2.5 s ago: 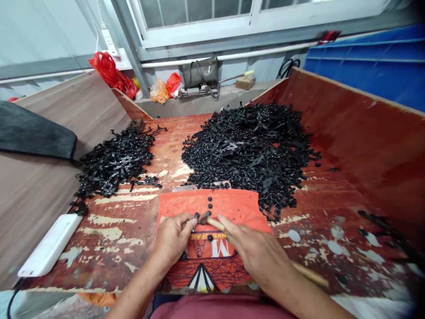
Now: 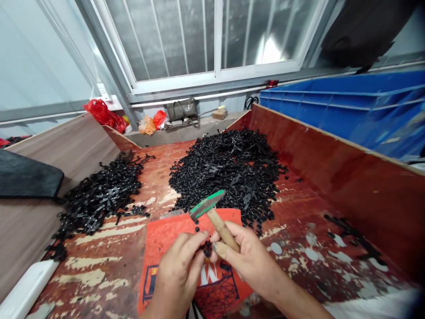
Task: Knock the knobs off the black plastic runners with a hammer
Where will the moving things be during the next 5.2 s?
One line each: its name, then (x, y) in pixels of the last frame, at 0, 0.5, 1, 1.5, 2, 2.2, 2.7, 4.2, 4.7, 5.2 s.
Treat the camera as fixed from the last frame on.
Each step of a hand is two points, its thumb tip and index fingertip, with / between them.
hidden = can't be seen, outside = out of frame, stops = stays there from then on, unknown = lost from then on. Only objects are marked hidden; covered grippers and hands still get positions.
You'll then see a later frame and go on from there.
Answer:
green-headed hammer with wooden handle: (224, 234) (226, 281) outside (245, 281) (244, 282) (239, 278) (228, 276) (236, 274) (235, 273) (231, 242)
black plastic runner: (207, 249) (209, 248) (180, 276) (179, 262) (181, 261) (181, 258) (181, 256) (188, 246) (188, 248) (190, 250)
left hand: (202, 251)/(210, 235) (198, 244)/(196, 231) (181, 262)/(180, 261) (190, 257)/(182, 278) (193, 258)/(189, 278) (192, 257)/(189, 278) (190, 257)/(191, 274) (188, 232)/(187, 245) (190, 234)/(188, 249) (191, 237)/(190, 251)
right hand: (212, 247)/(212, 244) (234, 287)/(230, 294) outside/(201, 314) (248, 286)/(243, 290) (246, 287)/(235, 281) (243, 282)/(224, 257) (233, 281)/(214, 256) (239, 277)/(218, 257) (238, 277)/(218, 257) (228, 244)/(215, 222)

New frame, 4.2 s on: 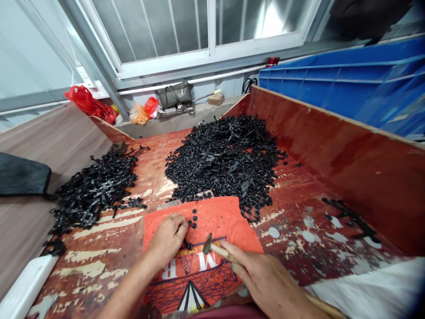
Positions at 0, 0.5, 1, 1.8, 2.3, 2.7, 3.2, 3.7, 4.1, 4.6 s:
green-headed hammer with wooden handle: (234, 260) (232, 258) (228, 229) (221, 235) (217, 232) (215, 259) (218, 230) (217, 231) (228, 223) (234, 233)
black plastic runner: (185, 235) (186, 237) (187, 239) (188, 239) (179, 236) (177, 242) (197, 241) (198, 240) (179, 220) (187, 212)
left hand: (184, 222)/(184, 234) (188, 224)/(186, 238) (188, 226)/(188, 240) (189, 226)/(189, 230) (173, 239)/(174, 246) (185, 224)/(177, 237) (207, 239)/(204, 236) (195, 234)/(196, 221) (187, 215)/(186, 222) (192, 208)/(190, 213)
right hand: (236, 262)/(216, 244) (236, 262)/(216, 244) (226, 232)/(212, 210) (221, 236)/(206, 218) (216, 236)/(203, 219) (212, 262)/(196, 249) (212, 236)/(210, 238) (213, 239)/(218, 242) (223, 229)/(222, 235) (235, 236)/(229, 237)

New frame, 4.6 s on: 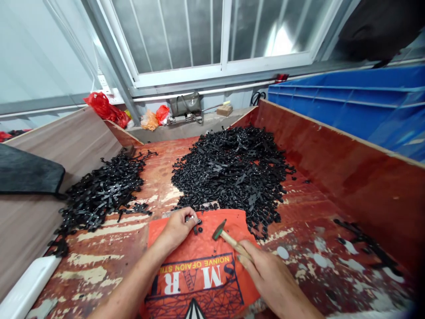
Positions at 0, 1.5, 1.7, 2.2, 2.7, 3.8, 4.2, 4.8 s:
green-headed hammer with wooden handle: (240, 250) (220, 226) (228, 218) (209, 235) (227, 233) (231, 240) (233, 245) (225, 251)
black plastic runner: (193, 223) (192, 225) (189, 222) (143, 244) (168, 246) (187, 240) stops
left hand: (199, 219)/(196, 224) (199, 216)/(195, 217) (191, 215)/(189, 215) (152, 235)/(144, 228) (178, 235)/(169, 232) (198, 233)/(191, 233) stops
right hand: (243, 253)/(235, 254) (225, 228)/(211, 210) (227, 222)/(215, 216) (209, 233)/(204, 234) (223, 237)/(215, 234) (235, 245)/(217, 223) (239, 250)/(220, 228) (229, 256)/(212, 234)

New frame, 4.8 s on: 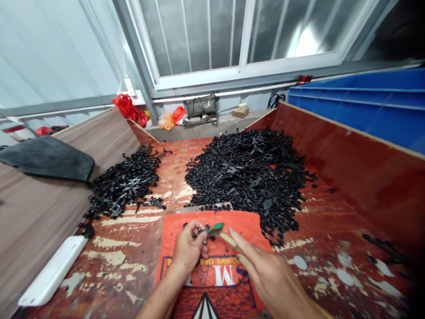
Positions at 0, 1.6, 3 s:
green-headed hammer with wooden handle: (239, 250) (247, 253) (270, 251)
handful of black plastic knobs: hidden (199, 190) (187, 236)
left hand: (209, 229)/(203, 230) (215, 187)/(209, 178) (133, 214)/(145, 214)
right hand: (241, 256)/(226, 232) (258, 261)/(241, 243) (194, 244)/(189, 226)

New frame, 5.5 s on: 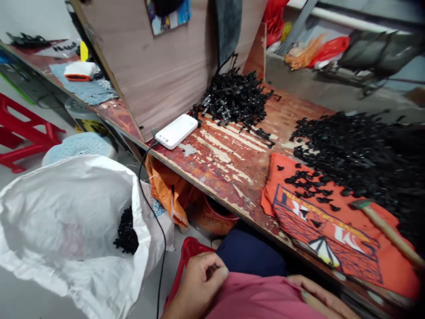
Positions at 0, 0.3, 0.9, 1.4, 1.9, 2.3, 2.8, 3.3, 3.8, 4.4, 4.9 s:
left hand: (223, 269)/(224, 280) (228, 258)/(226, 258) (296, 194)/(294, 195) (283, 166)/(291, 167) (290, 157)/(286, 160) (293, 157)/(284, 159) (296, 156)/(291, 161) (299, 157)/(292, 159) (296, 163)/(289, 169) (289, 179)/(285, 181) (283, 176)/(278, 182)

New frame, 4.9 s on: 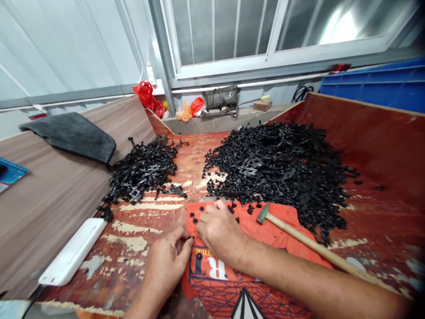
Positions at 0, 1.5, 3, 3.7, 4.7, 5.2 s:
left hand: (189, 240)/(189, 247) (197, 224)/(193, 226) (205, 257)/(209, 257) (178, 250)/(180, 248) (225, 240)/(222, 245) (227, 242)/(227, 254)
right hand: (199, 229)/(203, 236) (236, 259)/(238, 264) (234, 235)/(235, 240) (227, 227)/(232, 234) (237, 249)/(240, 255) (253, 257)/(254, 266)

